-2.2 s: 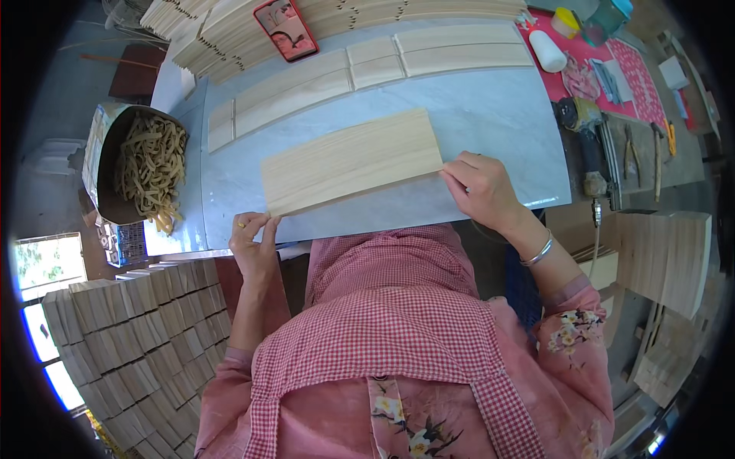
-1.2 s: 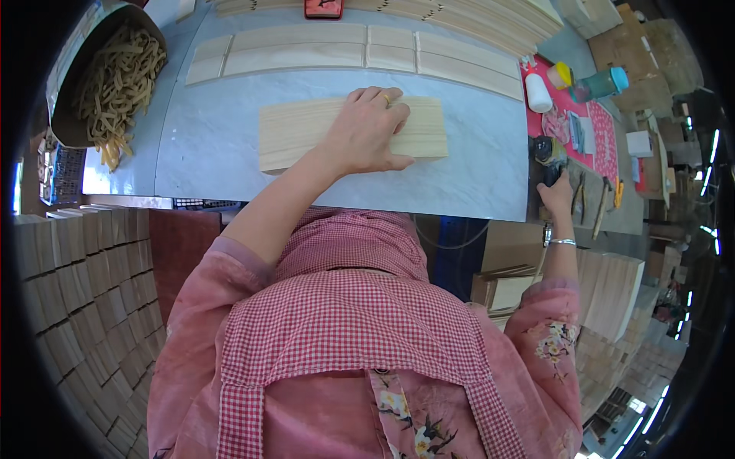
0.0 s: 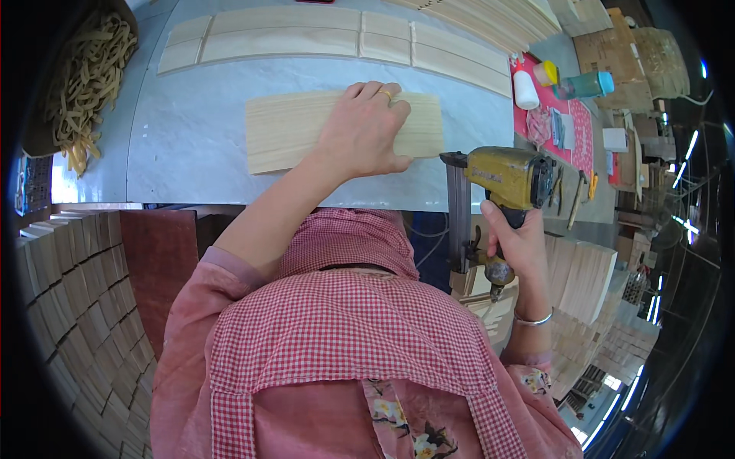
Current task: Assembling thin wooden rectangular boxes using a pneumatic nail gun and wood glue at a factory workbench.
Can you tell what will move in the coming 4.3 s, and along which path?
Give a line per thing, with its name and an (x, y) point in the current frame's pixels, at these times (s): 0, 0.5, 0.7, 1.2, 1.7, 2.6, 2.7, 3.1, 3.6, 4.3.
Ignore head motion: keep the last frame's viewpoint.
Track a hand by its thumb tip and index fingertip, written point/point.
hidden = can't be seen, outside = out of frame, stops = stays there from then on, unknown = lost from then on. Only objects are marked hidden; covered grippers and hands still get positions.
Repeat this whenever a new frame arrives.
wooden box with bottom panel: (339, 131) (344, 126) (357, 127) (370, 127) (369, 126) (366, 121) (366, 124) (325, 140) (273, 146) (323, 100)
yellow pneumatic nail gun: (503, 187) (516, 183) (492, 183) (481, 175) (476, 164) (387, 186) (387, 192) (392, 196) (468, 188) (450, 192)
left hand: (402, 148)/(390, 125) (277, 167)/(272, 123) (301, 164)/(299, 126) (318, 160)/(313, 127) (321, 160)/(315, 126) (305, 172)/(297, 129) (305, 172)/(297, 128) (281, 209)/(253, 145) (204, 156)/(185, 143) (242, 80)/(227, 76)
right hand: (487, 203)/(488, 213) (495, 206)/(498, 211) (479, 207)/(484, 206) (464, 205)/(470, 199) (464, 200)/(473, 189) (381, 227)/(392, 213) (376, 227)/(386, 213) (389, 239)/(403, 221) (462, 221)/(471, 212) (454, 226)/(464, 205)

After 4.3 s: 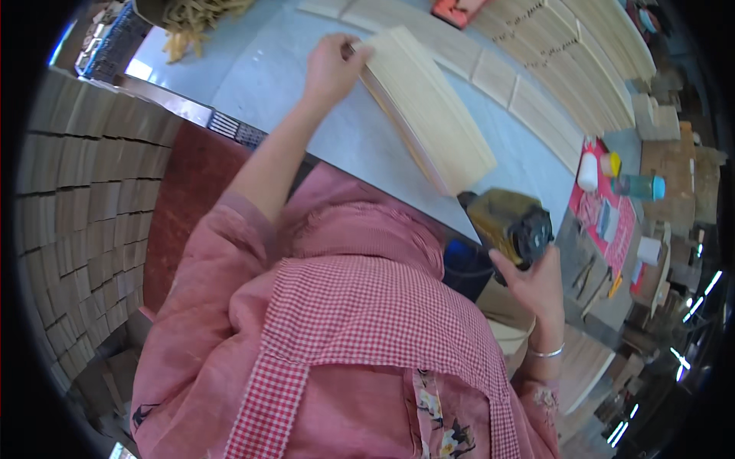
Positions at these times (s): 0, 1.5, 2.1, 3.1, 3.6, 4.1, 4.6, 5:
wooden box with bottom panel: (425, 111) (427, 115) (423, 116) (439, 143) (442, 143) (468, 157) (471, 159) (466, 154)
yellow pneumatic nail gun: (508, 226) (532, 213) (531, 204) (553, 228) (551, 224) (538, 225) stops
left hand: (367, 61)/(354, 52) (366, 50)/(356, 51) (363, 51)/(351, 47) (471, 173)/(483, 131) (454, 163)/(482, 110) (433, 169)/(452, 117) (435, 174)/(451, 119) (403, 180)/(423, 108)
right hand: (498, 259)/(512, 245) (519, 235)/(529, 226) (518, 224)/(529, 215) (539, 245)/(543, 245) (537, 244)/(544, 242) (524, 245)/(531, 240) (519, 243)/(526, 241) (515, 243)/(524, 237)

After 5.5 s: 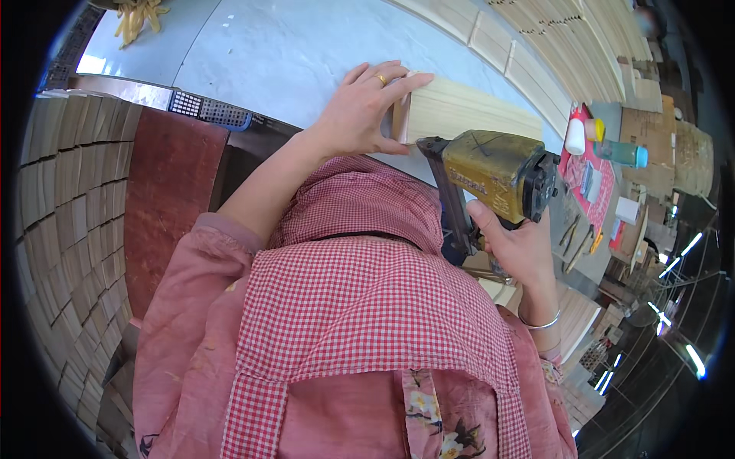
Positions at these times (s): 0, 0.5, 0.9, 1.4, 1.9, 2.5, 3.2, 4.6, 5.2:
wooden box with bottom panel: (469, 115) (472, 115) (458, 106) (440, 95) (432, 97) (471, 119) (386, 77) (396, 85) (393, 98)
yellow pneumatic nail gun: (494, 180) (493, 181) (487, 135) (480, 118) (479, 109) (585, 194) (566, 192) (578, 213) (578, 213)
left hand: (400, 146)/(427, 80) (401, 147)/(421, 63) unknown
right hand: (473, 206)/(482, 191) (469, 207)/(479, 194) (471, 171)/(484, 162) (472, 156)/(490, 145) (475, 150)/(489, 137) (561, 216)/(572, 210) (549, 181)/(568, 171) (311, 105)/(337, 29) (468, 136)/(461, 134)

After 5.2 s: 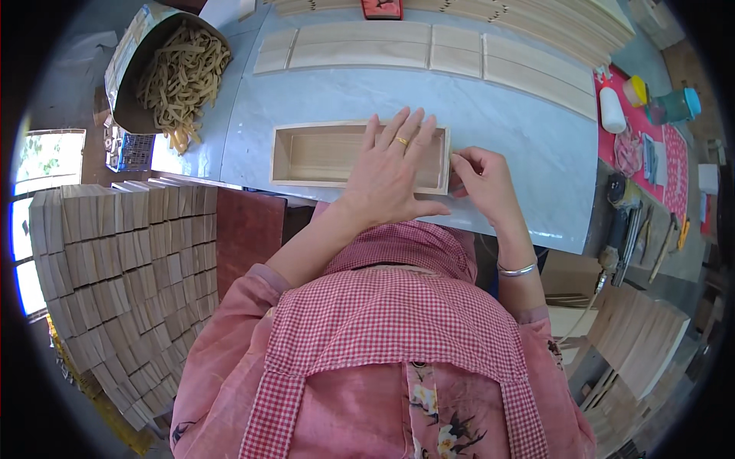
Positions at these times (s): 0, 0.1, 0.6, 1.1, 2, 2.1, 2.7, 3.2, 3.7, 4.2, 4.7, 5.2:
wooden box with bottom panel: (356, 156) (355, 155) (364, 155) (371, 160) (387, 141) (386, 145) (393, 150) (391, 151) (383, 163) (370, 147) (364, 137) (348, 137)
yellow pneumatic nail gun: (620, 207) (620, 207) (620, 207) (615, 198) (613, 202) (573, 194) (492, 158) (478, 150) (606, 205) stops
pliers with yellowish handles: (643, 240) (643, 240) (643, 240) (643, 240) hidden hidden hidden hidden hidden hidden (645, 227) (615, 183)
left hand: (442, 202)/(432, 119) (440, 204)/(438, 125) (445, 203)/(455, 145) (356, 146)/(364, 113) (429, 180)/(429, 137) (434, 166)/(431, 120) (435, 159)/(430, 111) (436, 161)/(431, 111) (386, 176)/(409, 133) (373, 143)/(385, 108) (367, 121)/(381, 103) (316, 134)/(300, 113)
right hand: (459, 161)/(454, 161) (453, 162)/(450, 163) (457, 143)/(456, 147) (613, 209)/(630, 204) (604, 225)/(609, 226) (573, 222)/(580, 220) (527, 192)/(534, 185) (521, 189)/(530, 185) (604, 226)/(620, 209) (639, 214)/(642, 225) (641, 229)/(646, 236) (603, 187)/(610, 179)

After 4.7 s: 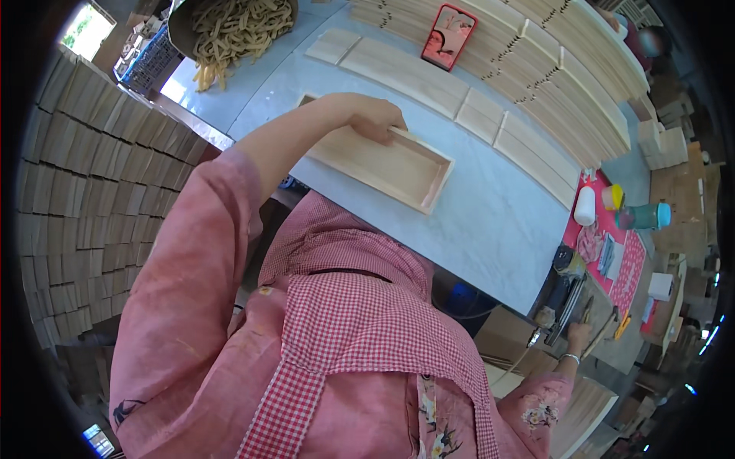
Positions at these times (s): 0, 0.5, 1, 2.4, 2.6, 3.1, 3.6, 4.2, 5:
wooden box with bottom panel: (374, 155) (369, 147) (355, 148) (428, 159) (427, 160) (433, 155) (409, 152) (339, 130) hidden
pliers with yellowish handles: (586, 314) (573, 263) (404, 159) (376, 211) (376, 208) (479, 267) (573, 330) (577, 314) (577, 314)
left hand: (386, 142)/(402, 133) (347, 131)/(341, 107) (335, 164)/(321, 148) (411, 179)/(422, 142) (408, 179)/(421, 143) (408, 182)/(426, 149) (377, 162)/(386, 123) (310, 174)/(301, 157) unknown
right hand: (581, 315)/(584, 323) (559, 266)/(567, 262) (416, 184)/(427, 178) (392, 213)/(394, 196) (391, 213)/(393, 197) (490, 297)/(500, 275) (562, 328)/(576, 327) (429, 195)/(431, 180) (400, 165)/(392, 163)

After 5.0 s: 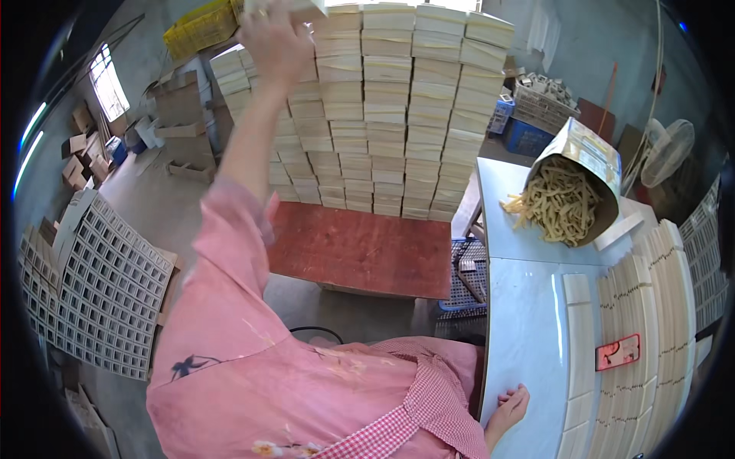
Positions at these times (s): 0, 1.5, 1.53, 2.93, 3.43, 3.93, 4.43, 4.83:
grooved foldable wooden strip: (573, 379) (563, 382) (561, 384) (527, 399) stops
left hand: (296, 26)/(290, 1) (546, 284)/(570, 283) (553, 286)/(575, 286) (538, 348)/(541, 344) (537, 352)/(543, 343) (499, 359)/(545, 343) (498, 355)/(543, 345) (502, 352)/(548, 348)
right hand: (522, 391)/(518, 384) outside outside (509, 405)/(514, 414) (512, 404)/(517, 413) (511, 405)/(517, 415) (511, 353)/(514, 370) (511, 357)/(516, 371)

